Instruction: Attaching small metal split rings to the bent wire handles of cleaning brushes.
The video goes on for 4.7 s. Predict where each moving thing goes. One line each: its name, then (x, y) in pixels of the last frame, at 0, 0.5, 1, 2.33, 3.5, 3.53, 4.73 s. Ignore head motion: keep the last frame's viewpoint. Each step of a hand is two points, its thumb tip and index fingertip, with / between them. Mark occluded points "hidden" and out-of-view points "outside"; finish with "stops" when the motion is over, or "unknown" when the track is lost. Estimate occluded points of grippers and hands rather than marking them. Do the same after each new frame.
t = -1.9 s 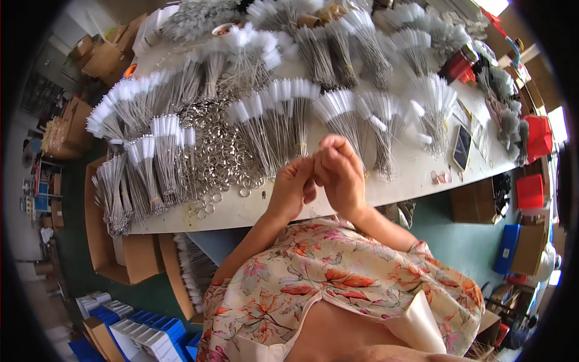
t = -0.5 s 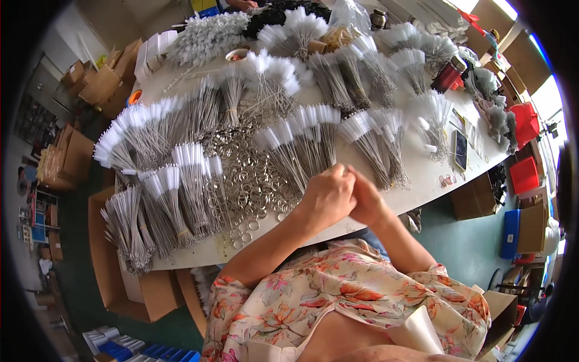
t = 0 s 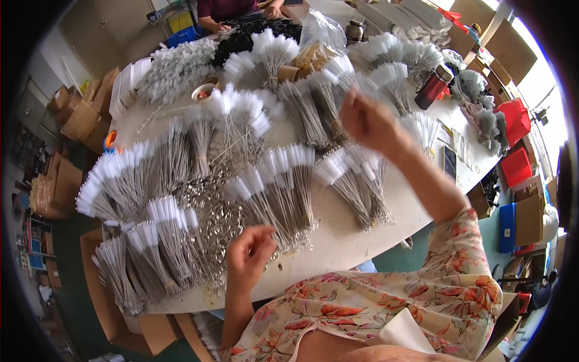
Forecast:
bunch of white-bristled wire brushes: hidden hidden hidden hidden (332, 77) (331, 76) (255, 288)
left hand: (277, 241)/(274, 230) (243, 268)/(244, 262) (242, 247)/(236, 239) (164, 162)/(158, 165) (128, 211)/(138, 205) (131, 219)/(141, 213) (263, 237)/(255, 230)
right hand: (354, 92)/(357, 102) (352, 1)/(351, 3) (385, 12)/outside (251, 44)/(251, 48) (341, 78)/(345, 74) (343, 86)/(348, 82) (278, 211)/(262, 223)

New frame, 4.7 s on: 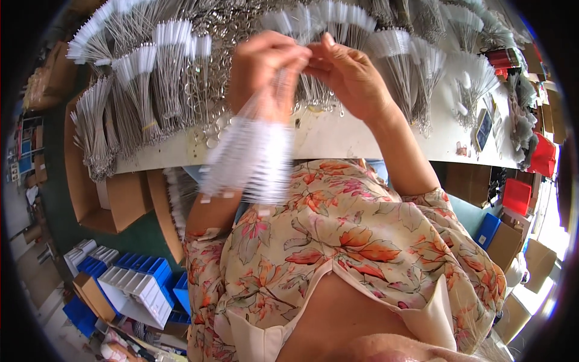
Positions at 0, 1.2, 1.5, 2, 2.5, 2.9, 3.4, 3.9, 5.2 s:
bunch of white-bristled wire brushes: (255, 145) (377, 130) (382, 115) (393, 75) (366, 93) (349, 105) (333, 116) (320, 123) (320, 123)
small metal split ring: hidden (260, 135) (269, 100) (265, 98) (239, 74) (241, 82) (266, 139) stops
left hand: (303, 59)/(297, 44) (256, 141)/(254, 136) (263, 91)/(260, 85) (257, 100)/(269, 74) (236, 86)/(222, 49) (236, 87)/(232, 55) (195, 78)/(193, 73) (203, 71)/(197, 74) (112, 119)/(109, 122)
right hand: (330, 37)/(301, 50) (315, 134)/(315, 132) (280, 100)/(273, 109) (291, 114)/(289, 106) (265, 60)/(259, 76) (256, 82)/(258, 91) (280, 144)/(275, 139) (314, 38)/(320, 36) (430, 85)/(433, 85)

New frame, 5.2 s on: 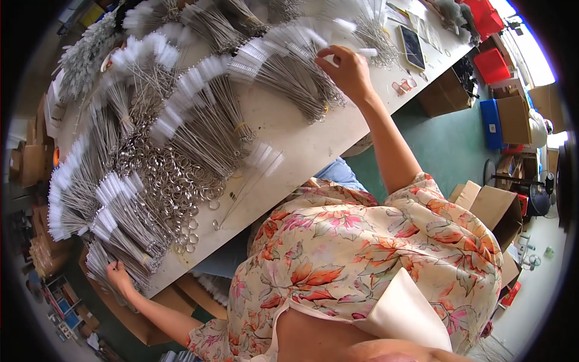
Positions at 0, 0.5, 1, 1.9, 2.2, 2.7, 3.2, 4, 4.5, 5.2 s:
bunch of white-bristled wire brushes: (252, 176) (252, 176) (252, 176) (252, 176) (252, 176) (252, 176) (247, 191) (235, 225) (171, 230) (152, 232)
small metal split ring: (215, 224) (215, 224) (215, 224) (215, 224) (215, 224) (215, 224) (237, 207) (197, 220) (167, 199) (124, 193)
bunch of thin white-bristled wire brushes: (317, 41) (295, 62) (350, 23) (223, 78) (150, 236) (166, 196) (188, 198) (223, 201) (150, 229) (140, 240)
left hand: (119, 260)/(118, 263) (115, 266)/(117, 268) (94, 266)/(91, 264) (161, 215)/(148, 196) (150, 188)/(140, 184) (159, 241)/(80, 240) (218, 242)/(199, 232) (174, 248)/(171, 235) (148, 249)/(116, 233) (91, 253)/(71, 227)
right hand: (320, 61)/(324, 57) (320, 70)/(317, 68) (365, 34)/(365, 31) (242, 14)/(221, 41) (162, 178)/(148, 161) (177, 185)/(176, 197) (213, 225)/(222, 228) (204, 232)/(198, 229) (150, 228)/(157, 232) (118, 238)/(116, 225)

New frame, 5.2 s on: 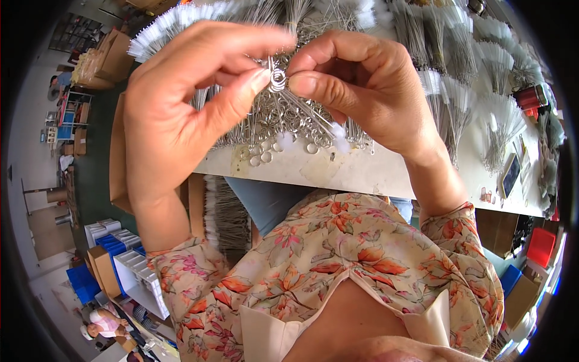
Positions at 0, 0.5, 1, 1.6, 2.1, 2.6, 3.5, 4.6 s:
bunch of white-bristled wire brushes: (303, 118) (275, 108) (233, 166) (220, 244) (219, 255) hidden hidden hidden
small metal split ring: (271, 69) (267, 69) (227, 82) hidden hidden hidden hidden hidden
bunch of thin white-bristled wire brushes: (309, 110) (280, 105) (241, 160) (222, 243) (220, 255) hidden hidden hidden
left hand: (246, 64)/(257, 24) (254, 70)/(258, 59) (181, 109)/(205, 102) (197, 199)/(197, 202) (246, 246)/(246, 244) (199, 194)/(207, 187) (180, 14)/(176, 19) (229, 8)/(231, 11)
right hand: (293, 86)/(293, 77) (286, 73)/(283, 75) (237, 129)/(239, 128) (271, 169)/(270, 170) (280, 186)/(280, 187) (289, 163)/(288, 162) (330, 1)/outside (409, 8)/(409, 9)

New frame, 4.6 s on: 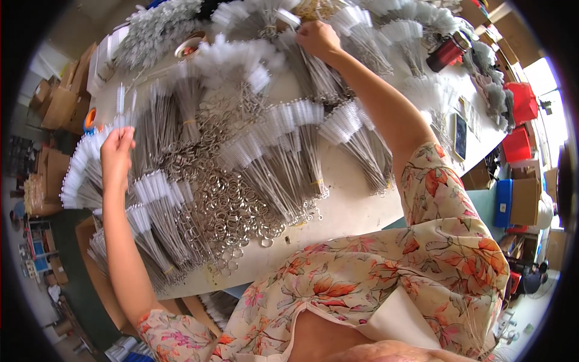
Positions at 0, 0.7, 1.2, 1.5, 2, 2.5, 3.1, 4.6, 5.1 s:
bunch of white-bristled wire brushes: (289, 20) (345, 5) (235, 101) (290, 243) (279, 246) (378, 186) (310, 229) (317, 220) (308, 229)
small metal split ring: hidden hidden hidden hidden hidden hidden (226, 254) (264, 265) (263, 264)
left hand: (129, 130)/(132, 131) (146, 208)/(162, 203) (265, 163)/(260, 147) (277, 227)/(275, 226) (286, 287)/(263, 255) (196, 227)/(193, 224) (214, 259)/(226, 252) (198, 216)/(192, 219) (175, 227)/(172, 219)
right hand: (300, 35)/(300, 35) (354, 14)/(359, 16) (240, 175)/(234, 167) (267, 186)/(255, 201) (274, 270)/(272, 269) (320, 224)/(319, 221) (249, 280)/(242, 276) (270, 258)/(267, 256) (271, 146)/(273, 140)

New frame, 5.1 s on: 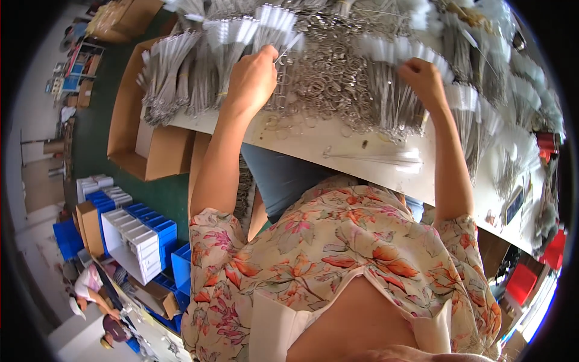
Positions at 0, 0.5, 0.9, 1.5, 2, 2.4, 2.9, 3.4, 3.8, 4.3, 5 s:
bunch of white-bristled wire brushes: (385, 159) (385, 159) (385, 159) (385, 159) (385, 159) (385, 159) (385, 159) (385, 159) (385, 159) (390, 143) (385, 175)
small metal split ring: (327, 150) (327, 150) (327, 150) (327, 150) (327, 150) (327, 150) (327, 150) (327, 150) (327, 150) (333, 139) (349, 139)
bunch of thin white-bristled wire brushes: hidden (491, 112) (476, 109) (520, 150) (507, 152) (519, 72) (382, 135) (362, 121) (456, 191) (412, 168) (387, 168)
left hand: (269, 61)/(270, 54) (189, 72)/(184, 75) (184, 72)/(182, 78) (186, 57)/(197, 56) (228, 65)/(243, 71) (372, 79)/(380, 70) (393, 114)/(403, 104) (357, 151)/(372, 88) (365, 164)/(364, 144) (333, 138)/(334, 139) (340, 134)/(354, 128)
right hand: (402, 67)/(403, 68) (500, 125)/(499, 120) (478, 127)/(479, 128) (523, 161)/(525, 158) (514, 158)/(515, 156) (494, 77)/(485, 62) (407, 65)/(385, 64) (368, 121)/(358, 125) (407, 189)/(407, 185) (356, 159)/(356, 151) (368, 152)/(361, 157)

